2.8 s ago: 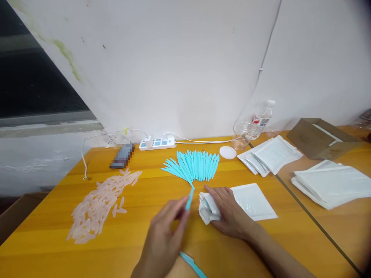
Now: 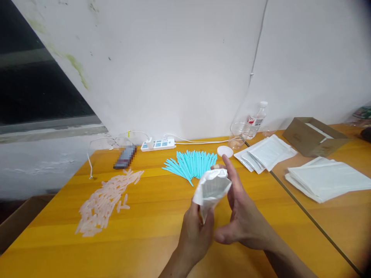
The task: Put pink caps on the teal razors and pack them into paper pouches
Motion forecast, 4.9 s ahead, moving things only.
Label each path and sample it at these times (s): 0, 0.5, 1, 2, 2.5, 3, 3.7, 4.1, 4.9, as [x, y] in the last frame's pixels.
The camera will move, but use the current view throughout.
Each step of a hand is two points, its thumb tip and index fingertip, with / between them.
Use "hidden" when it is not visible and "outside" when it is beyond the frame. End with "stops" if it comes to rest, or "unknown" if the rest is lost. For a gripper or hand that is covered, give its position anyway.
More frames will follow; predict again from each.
white paper pouch: [212, 190] [286, 143] [278, 146] [265, 151] stops
teal razor: [186, 175] [186, 175] [186, 175] [187, 175] [186, 207] [190, 197] [190, 198] [189, 198] [189, 205]
translucent pink cap: hidden hidden hidden [124, 200] [126, 199] [169, 197] [175, 200] [176, 200] [178, 207]
left hand: [216, 214]/[208, 196] [212, 226]/[198, 193] [201, 215]/[196, 196] [132, 214]/[134, 212] [130, 208]/[132, 207] [166, 195]/[165, 194] [172, 197]/[171, 202] [173, 197]/[172, 203] [175, 211]/[176, 200]
right hand: [209, 224]/[223, 160] [292, 130]/[284, 130] unknown

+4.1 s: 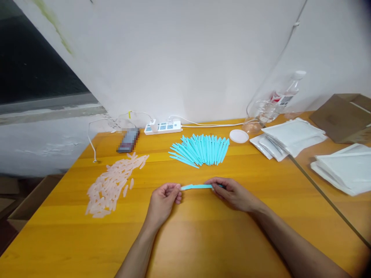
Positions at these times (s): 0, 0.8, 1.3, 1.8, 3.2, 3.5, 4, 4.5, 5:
teal razor: [182, 160] [182, 160] [180, 159] [181, 162] [208, 207] [207, 203] [206, 200] stops
teal razor: hidden hidden hidden hidden hidden hidden hidden [192, 154] [203, 187]
translucent pink cap: hidden [131, 186] [131, 184] [160, 181] [196, 205] [193, 202] [191, 199] stops
left hand: [182, 185]/[180, 190] [184, 198]/[185, 187] [132, 185]/[132, 184] [160, 182]/[162, 175] [191, 209]/[192, 206] [188, 208]/[192, 203] [152, 189]/[154, 186] [140, 172]/[141, 168] [153, 179]/[155, 178]
right hand: [211, 185]/[205, 188] [188, 163]/[190, 163] [184, 161]/[184, 162] [183, 162]/[184, 163] [210, 210]/[208, 212] [208, 207]/[204, 200] [196, 160]/[198, 158] [196, 153]/[196, 156] [213, 190]/[214, 198]

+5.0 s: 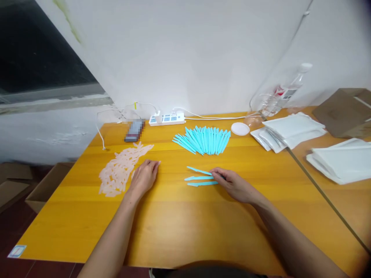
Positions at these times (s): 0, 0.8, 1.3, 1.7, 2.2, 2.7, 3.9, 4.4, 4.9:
teal razor: [204, 172] [203, 179] [202, 187] [207, 194] [208, 198] [206, 189] stops
teal razor: hidden hidden hidden hidden hidden [185, 145] [205, 177] [207, 184] [206, 180]
translucent pink cap: [159, 163] [185, 181] [187, 187] [192, 192] [193, 189] stops
translucent pink cap: hidden hidden hidden hidden hidden hidden [187, 178] [194, 184] [192, 180]
left hand: [158, 165]/[159, 165] [182, 186]/[186, 182] [177, 193]/[182, 189] [190, 195]/[194, 192] [195, 193]/[197, 192] [144, 177]/[144, 174] [183, 173]/[183, 178] [195, 186]/[194, 191] [191, 196]/[194, 193]
right hand: [213, 174]/[213, 182] [208, 183]/[211, 193] [209, 185]/[212, 196] [214, 186]/[214, 189] [208, 195]/[212, 191] [182, 147]/[185, 148] [209, 175]/[207, 180] [209, 187]/[208, 190] [210, 192]/[212, 197]

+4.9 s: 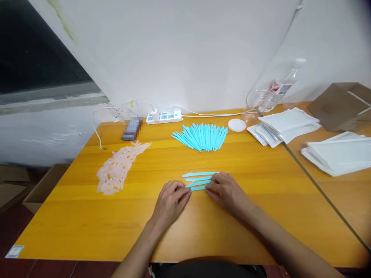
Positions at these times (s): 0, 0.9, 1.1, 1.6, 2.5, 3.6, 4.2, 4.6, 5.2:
teal razor: hidden [185, 136] [194, 144] [202, 159] [196, 160] [204, 189] stops
teal razor: hidden hidden hidden hidden hidden hidden [195, 140] [200, 166] [203, 167]
translucent pink cap: hidden [123, 187] [124, 183] [167, 170] [177, 164] [188, 190] stops
translucent pink cap: hidden hidden hidden hidden hidden hidden [133, 172] [174, 169] [184, 170]
left hand: [189, 192]/[191, 189] [123, 187]/[121, 186] [123, 185]/[123, 185] [170, 170]/[168, 167] [175, 162]/[174, 167] [176, 184]/[177, 176] [132, 175]/[135, 173] [174, 170]/[177, 169] [180, 173]/[183, 172]
right hand: [207, 188]/[209, 192] [190, 140]/[189, 142] [196, 146]/[195, 146] [212, 163]/[206, 160] [207, 161]/[198, 158] [212, 148]/[214, 150] [195, 140]/[196, 141] [207, 165]/[206, 170] [209, 166]/[209, 172]

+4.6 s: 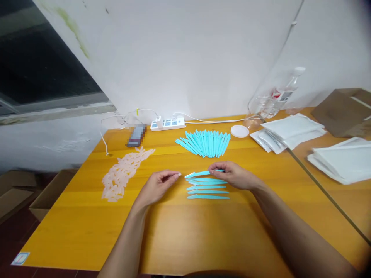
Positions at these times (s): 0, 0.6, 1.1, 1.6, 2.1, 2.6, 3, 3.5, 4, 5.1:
teal razor: [204, 173] [207, 174] [207, 185] [209, 203] stops
teal razor: hidden hidden hidden hidden hidden [198, 148] [198, 148] [209, 152] [206, 174] [211, 213]
translucent pink cap: [178, 175] [188, 177] [192, 189] [193, 204] stops
translucent pink cap: hidden hidden hidden hidden hidden hidden hidden hidden [168, 182] [195, 212]
left hand: [178, 177]/[181, 176] [184, 180]/[187, 180] [197, 193]/[202, 186] [162, 189]/[164, 180] [122, 197]/[122, 191] [117, 201]/[116, 196] [114, 203]/[115, 201] [119, 211]/[116, 203] [162, 189]/[166, 185] [192, 216]/[198, 207]
right hand: [210, 172]/[210, 177] [213, 173]/[213, 179] [215, 184]/[216, 189] [210, 159]/[211, 161] [195, 148]/[194, 149] [195, 146]/[196, 146] [196, 149]/[196, 147] [210, 155]/[210, 155] [208, 176]/[206, 178] [220, 201]/[222, 206]

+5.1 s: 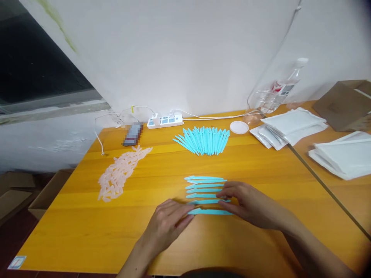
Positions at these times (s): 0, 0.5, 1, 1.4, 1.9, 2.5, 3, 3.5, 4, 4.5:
teal razor: hidden hidden [190, 143] [198, 145] [200, 167] [201, 168] [212, 202] [207, 207] stops
teal razor: hidden hidden hidden [182, 146] [182, 146] [182, 146] [182, 146] [182, 146] [181, 150] [204, 158]
translucent pink cap: hidden hidden [122, 188] [124, 188] [174, 168] [186, 168] [193, 203] [189, 209] stops
translucent pink cap: hidden hidden hidden hidden hidden hidden hidden hidden [125, 178] [143, 170]
left hand: [190, 216]/[197, 207] [125, 192]/[125, 191] [122, 192]/[123, 189] [121, 192]/[122, 189] [177, 171]/[177, 169] [179, 170]/[182, 168] [192, 206]/[199, 196] [152, 191]/[154, 183] [124, 182]/[124, 178] [145, 175]/[147, 170]
right hand: [219, 200]/[221, 205] [214, 161]/[214, 162] [189, 148]/[191, 148] [197, 146]/[195, 147] [208, 170]/[209, 173] [213, 167]/[215, 172] [219, 169]/[217, 176] [204, 158]/[205, 159] [184, 151]/[185, 151] [210, 163]/[212, 161]

